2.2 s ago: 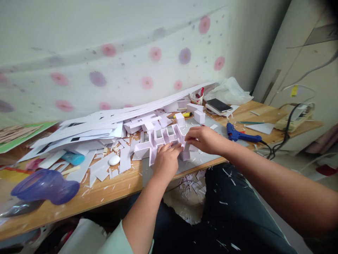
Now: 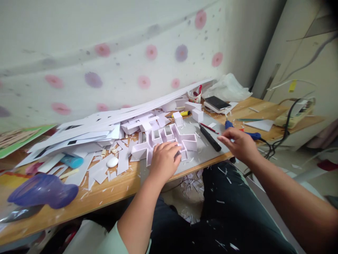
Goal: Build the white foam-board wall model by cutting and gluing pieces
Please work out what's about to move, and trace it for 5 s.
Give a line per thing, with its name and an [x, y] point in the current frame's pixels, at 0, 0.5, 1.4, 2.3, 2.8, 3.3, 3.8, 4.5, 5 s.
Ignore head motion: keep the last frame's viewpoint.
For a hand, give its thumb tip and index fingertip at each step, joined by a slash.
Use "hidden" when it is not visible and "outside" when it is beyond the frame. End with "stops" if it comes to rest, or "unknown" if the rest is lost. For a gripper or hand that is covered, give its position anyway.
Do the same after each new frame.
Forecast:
blue hot glue gun: [233, 130] [234, 132] [233, 130] [222, 171] [221, 174] [219, 179] [223, 182] [228, 179] [228, 182]
small white foam-board strip: hidden hidden [179, 139] [181, 174] [178, 179] [174, 179] [168, 173] stops
left hand: [179, 155]/[182, 148] [183, 150]/[184, 152] [182, 147]/[183, 148] [173, 165]/[175, 165] [172, 168]/[174, 169] [168, 168]/[168, 169] [159, 167]/[158, 167] [163, 170]/[159, 171] [162, 171]/[159, 170]
right hand: [219, 136]/[223, 141] [244, 138]/[237, 130] [243, 138]/[235, 129] [217, 182]/[211, 180] [215, 187]/[212, 185] [214, 192]/[214, 193] [215, 195]/[214, 192] [215, 191]/[212, 179] [215, 193]/[210, 183]

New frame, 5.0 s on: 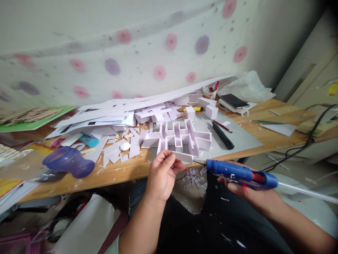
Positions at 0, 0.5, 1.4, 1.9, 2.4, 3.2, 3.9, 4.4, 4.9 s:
blue hot glue gun: [242, 175] [240, 177] [236, 181] [240, 174] [246, 152] [251, 133] stops
small white foam-board strip: [183, 157] [183, 155] [188, 153] [187, 154] [187, 155] [201, 158] [198, 137] [194, 139] [193, 139]
left hand: [177, 156]/[172, 156] [178, 157]/[174, 157] [183, 160]/[181, 160] [182, 159]/[180, 159] [182, 158]/[179, 160] [196, 162]/[199, 164] [190, 142]/[199, 143] [185, 141]/[195, 145] [185, 141]/[196, 145]

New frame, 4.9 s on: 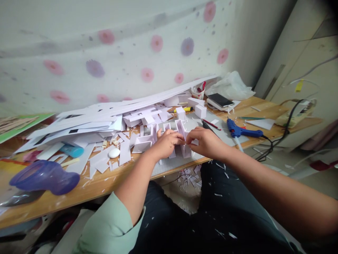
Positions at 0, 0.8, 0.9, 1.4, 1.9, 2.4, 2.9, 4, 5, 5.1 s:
left hand: [177, 143]/[188, 146] [175, 142]/[188, 146] [175, 142]/[188, 146] [179, 143]/[188, 145] [186, 145]/[187, 149] [186, 144]/[187, 149] [187, 145]/[187, 149] [187, 145]/[187, 148] [187, 146]/[187, 148] [185, 140]/[185, 142]
right hand: [192, 144]/[188, 146] [190, 144]/[187, 148] [189, 141]/[186, 143] [202, 149]/[198, 148] [202, 169]/[197, 169] [201, 165]/[194, 161] [193, 168]/[188, 158] [193, 168]/[188, 158] [198, 169]/[193, 159] [198, 169]/[192, 160]

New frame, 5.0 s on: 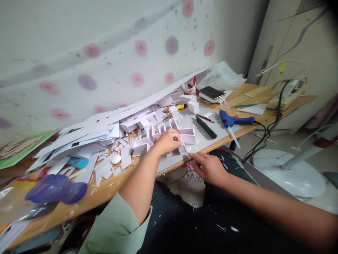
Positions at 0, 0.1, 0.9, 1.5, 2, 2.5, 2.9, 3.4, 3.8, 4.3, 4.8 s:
blue hot glue gun: [230, 120] [230, 120] [230, 120] [230, 120] [230, 120] [230, 120] [230, 120] [230, 120] [232, 117] [215, 156] [208, 160]
small white foam-board strip: hidden hidden hidden [156, 161] [160, 162] [172, 148] [172, 146] [168, 140] [153, 136] [176, 165] [175, 167]
left hand: [181, 143]/[180, 145] [177, 138]/[177, 140] [161, 164]/[162, 161] [155, 162]/[157, 160] [160, 161]/[161, 160] [172, 148]/[174, 148] [172, 147]/[174, 149] [169, 142]/[171, 143] [151, 138]/[152, 139] [167, 163]/[165, 162] [166, 165]/[166, 166]
right hand: [194, 163]/[188, 155] [194, 164]/[188, 156] [191, 154]/[186, 146] [194, 153]/[189, 149] [202, 163]/[200, 166] [204, 159]/[206, 165] [212, 147]/[216, 153] [242, 123]/[237, 113] [239, 123]/[236, 115] [208, 168]/[205, 165] [202, 173]/[197, 166]

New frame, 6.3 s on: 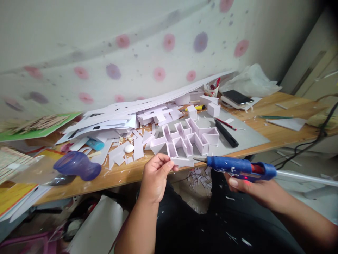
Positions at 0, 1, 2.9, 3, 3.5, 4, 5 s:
blue hot glue gun: [241, 169] [236, 174] hidden [238, 166] [237, 167] [242, 165] [247, 166]
small white foam-board strip: [182, 162] [179, 160] [182, 154] [182, 154] [184, 157] stops
right hand: [227, 179]/[232, 185] [224, 186]/[222, 181] unknown

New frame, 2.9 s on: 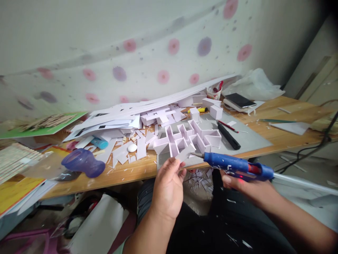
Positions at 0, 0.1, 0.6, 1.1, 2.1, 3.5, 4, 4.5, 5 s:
blue hot glue gun: hidden [239, 165] [238, 166] [241, 164] [247, 165] [263, 131] stops
small white foam-board strip: [185, 153] [185, 153] [187, 156] [188, 157] [186, 157] [190, 142] stops
left hand: [178, 159]/[175, 161] [177, 159]/[175, 161] [179, 161]/[177, 162] [180, 163]/[178, 163] [178, 162]/[176, 162] [181, 140]/[182, 142] [186, 136]/[186, 138] stops

